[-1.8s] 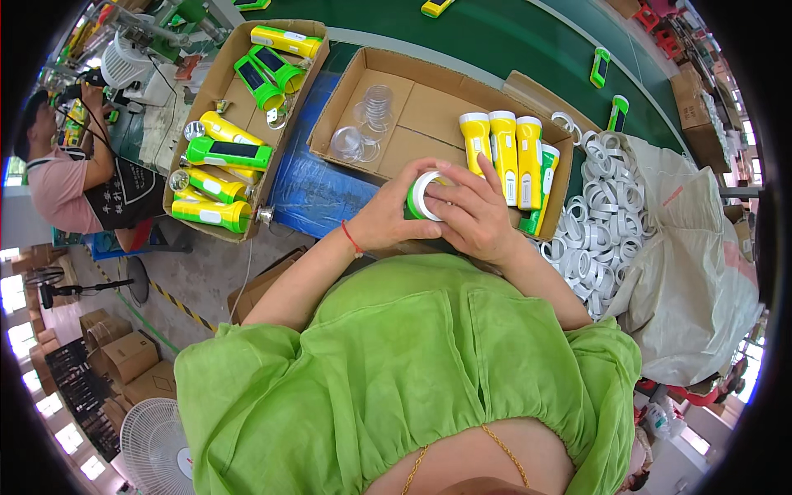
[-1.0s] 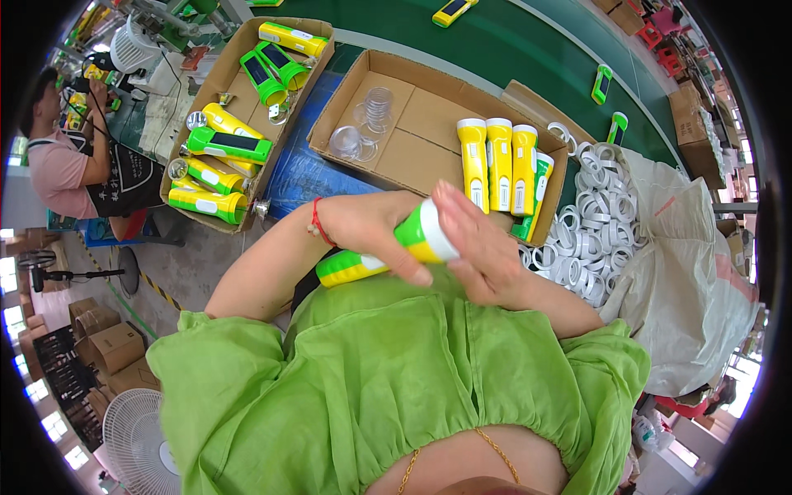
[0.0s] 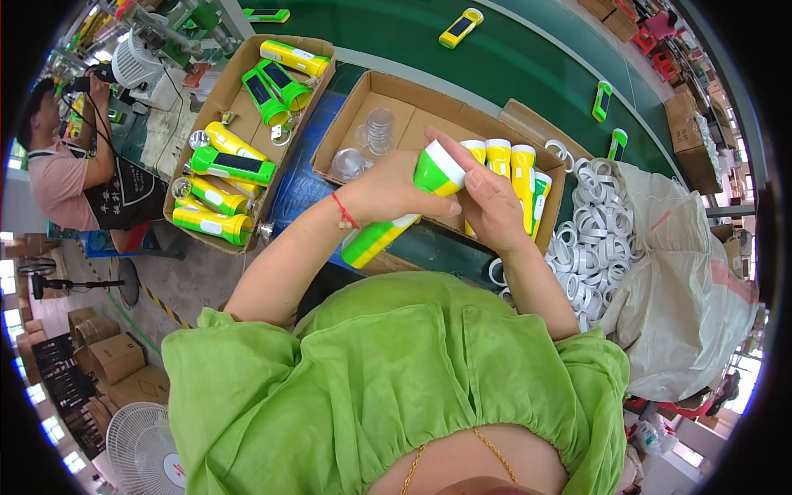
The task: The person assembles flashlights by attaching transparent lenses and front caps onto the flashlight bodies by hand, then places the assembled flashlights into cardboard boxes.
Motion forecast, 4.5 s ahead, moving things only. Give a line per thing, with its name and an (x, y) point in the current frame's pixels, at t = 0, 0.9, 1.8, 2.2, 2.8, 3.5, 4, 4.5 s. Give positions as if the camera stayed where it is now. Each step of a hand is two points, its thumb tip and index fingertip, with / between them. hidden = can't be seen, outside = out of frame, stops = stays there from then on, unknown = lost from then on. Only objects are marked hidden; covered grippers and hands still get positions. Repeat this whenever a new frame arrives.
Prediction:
green and yellow flashlight: (402, 208) (506, 62) (498, 92) stops
green and yellow flashlight: (265, 95) (261, 98) (339, 236) (325, 231) (315, 200) (381, 214) (417, 237) (422, 232)
white front cap ring: (447, 163) (533, 78) (531, 106) stops
white front cap ring: hidden hidden hidden hidden hidden hidden (586, 171) (567, 156)
transparent round lens: hidden hidden hidden hidden (390, 132) (400, 219) (407, 213) (408, 206)
left hand: (453, 212)/(449, 184) (269, 119)/(282, 106) (387, 228)/(388, 180) (355, 203)/(362, 174) (336, 182)/(340, 165) (400, 239)/(381, 175) (424, 234)/(425, 198) (417, 215)/(410, 186)
right hand: (476, 172)/(441, 141) (504, 97)/(503, 91) (355, 206)/(337, 162) (336, 198)/(318, 156) (402, 127)/(402, 128) (412, 210)/(408, 204) (430, 217)/(433, 193) (560, 164)/(563, 152)

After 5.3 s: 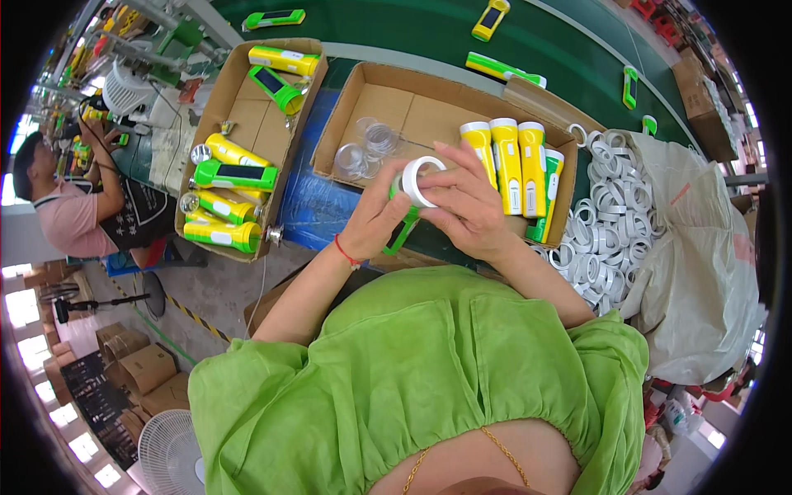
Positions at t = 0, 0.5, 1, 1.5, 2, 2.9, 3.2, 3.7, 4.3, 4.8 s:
green and yellow flashlight: (403, 218) (393, 228) (396, 246) (397, 197) (404, 184) (406, 185) (408, 188) (406, 188) (407, 153) (414, 170)
white front cap ring: (424, 182) (406, 185) (447, 206) (440, 141) (444, 127) (444, 114) (432, 117) (368, 125) (363, 121) (406, 163)
transparent round lens: (422, 182) hidden hidden hidden hidden hidden hidden (376, 124) (366, 122) (411, 167)
left hand: (414, 195)/(418, 163) (382, 148)/(402, 142) (416, 284)/(435, 229) (422, 203)/(412, 155) (439, 196)/(427, 163) (423, 173)/(449, 182) (435, 186)/(442, 182) (378, 135)/(402, 92) (394, 123)/(388, 106) (461, 199)/(437, 132)
right hand: (426, 214)/(429, 196) (411, 216)/(407, 168) (465, 223)/(448, 179) (466, 158)/(436, 127) (478, 129)/(443, 106) (483, 118)/(432, 102) (459, 130)/(432, 116) (408, 250)/(393, 210) (434, 192)/(445, 149) (419, 206)/(414, 150)

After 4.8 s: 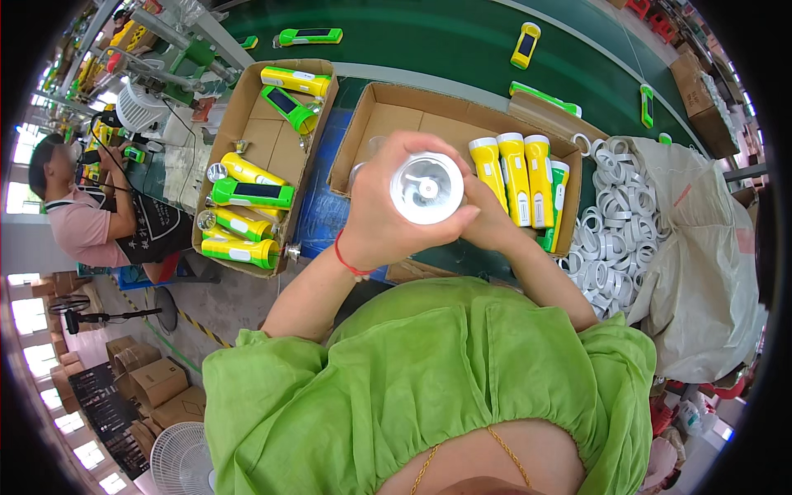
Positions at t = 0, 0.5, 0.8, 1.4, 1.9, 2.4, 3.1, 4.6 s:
green and yellow flashlight: (428, 189) (433, 198) (429, 201) (438, 212) (439, 208) (427, 234) (494, 64) hidden
green and yellow flashlight: (288, 109) (288, 109) (288, 109) (288, 109) (288, 109) (288, 109) (286, 108) (369, 254)
white front cap ring: (427, 188) (443, 214) (435, 205) (464, 226) (455, 227) (359, 212) (512, 51) hidden
transparent round lens: (427, 188) (434, 198) (419, 190) (441, 210) (441, 208) (385, 193) hidden hidden
left hand: (474, 216)/(450, 154) (470, 219)/(451, 165) (468, 223)/(450, 166) (471, 216)/(445, 175) (474, 214)/(449, 173) (408, 230)/(425, 175) (297, 123)/(316, 106) (394, 223)/(405, 213)
right hand: (432, 223)/(426, 169) (433, 229)/(430, 164) (422, 234)/(423, 180) (440, 214)/(433, 159) (447, 208)/(437, 150) (452, 299)/(424, 277) (474, 105)/(476, 93) (392, 208)/(379, 177)

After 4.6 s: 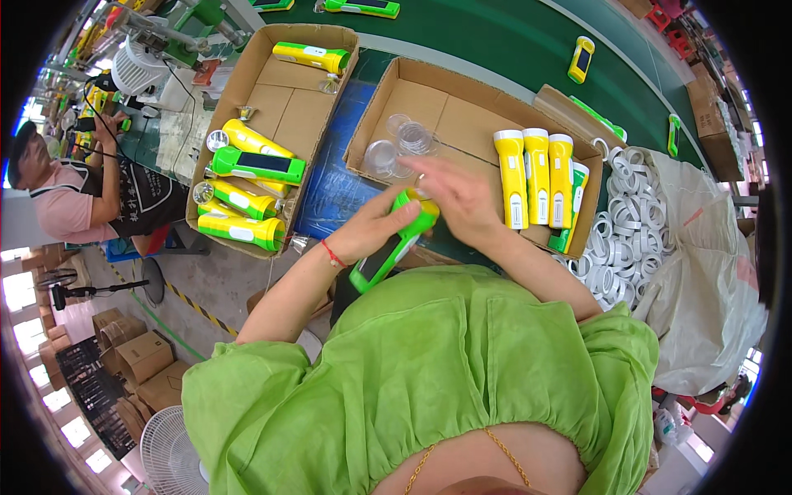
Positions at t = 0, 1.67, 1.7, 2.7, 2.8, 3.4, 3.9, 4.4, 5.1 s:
green and yellow flashlight: (394, 243) (477, 219) (482, 219) (459, 242) (459, 243) (462, 224) (470, 189) (479, 189) (483, 162)
white front cap ring: (600, 148) (600, 149) (598, 148) (477, 206) (477, 198) (506, 184) (505, 163) (519, 142) (509, 137)
left hand: (421, 210)/(429, 199) (471, 206)/(473, 168) (479, 210)/(482, 170) (462, 199)/(468, 161) (461, 187)/(467, 153) (493, 229)/(477, 183) (473, 206)/(462, 163) (510, 206)/(480, 171) (479, 186)/(464, 152)
right hand: (422, 194)/(410, 159) (599, 171)/(603, 158) (598, 164)/(602, 149) (476, 234)/(477, 195) (467, 237)/(474, 181) (517, 199)/(505, 163) (509, 182)/(498, 150) (534, 155)/(511, 123) (510, 158)/(505, 139)

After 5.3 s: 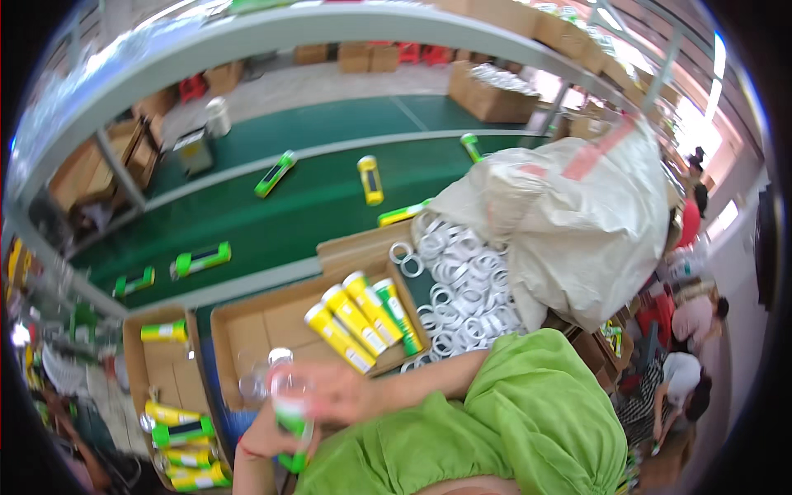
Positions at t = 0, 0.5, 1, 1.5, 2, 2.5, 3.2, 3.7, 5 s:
green and yellow flashlight: (292, 431) (286, 384) (279, 359) (312, 335) (355, 368) (349, 359) (325, 353) (324, 354) (400, 196)
white front cap ring: (290, 398) (284, 337) (260, 316) (260, 293) (353, 366) (348, 357) (325, 349) (324, 350) (393, 177)
transparent round lens: hidden hidden (279, 323) (299, 354) (325, 388) (319, 381) (307, 370) (308, 370) hidden
left hand: (326, 417)/(304, 372) (324, 387)/(304, 365) (314, 353)/(295, 332) (222, 328)/(273, 304) (360, 408)/(330, 362) (354, 394)/(323, 356) (333, 361)/(292, 349) (337, 363)/(292, 349) (257, 370)/(243, 357)
right hand: (303, 408)/(280, 403) (306, 347)/(282, 330) (285, 346)/(284, 289) (343, 388)/(326, 379) (328, 395)/(313, 369) (325, 394)/(306, 360) (297, 379)/(280, 349) (299, 374)/(281, 347) (270, 241)/(268, 213)

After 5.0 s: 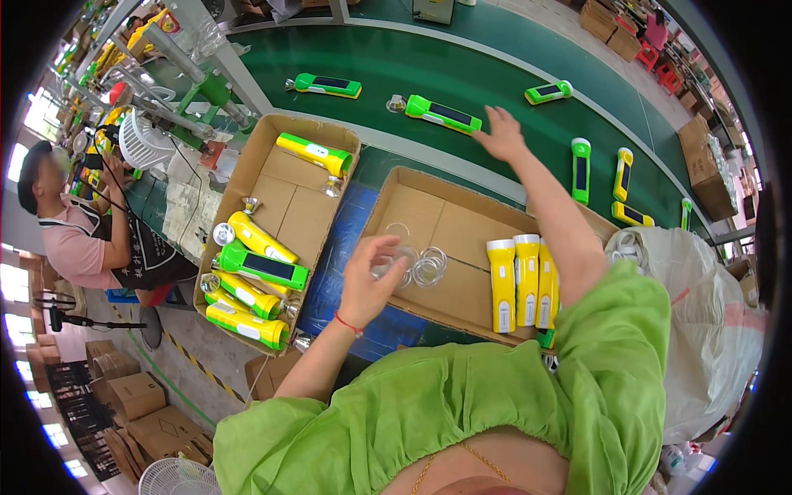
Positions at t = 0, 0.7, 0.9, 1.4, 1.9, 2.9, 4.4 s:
green and yellow flashlight: (443, 115) (372, 305) (380, 356) (376, 342) (371, 324) (424, 336) (460, 300)
white front cap ring: hidden hidden hidden hidden hidden (603, 248) (504, 292)
transparent round lens: hidden hidden hidden hidden (431, 276) (436, 312) hidden
left hand: (404, 263)/(396, 241) (396, 277)/(411, 269) (415, 356)/(425, 342) (383, 310)/(399, 283) (392, 327)/(381, 296) (451, 318)/(449, 296) (470, 332)/(470, 292)
right hand: (477, 134)/(490, 106) (434, 264)/(420, 232) (406, 308)/(392, 285) (405, 330)/(396, 294) (439, 270)/(438, 253) (594, 253)/(597, 235) (502, 319)/(493, 287)

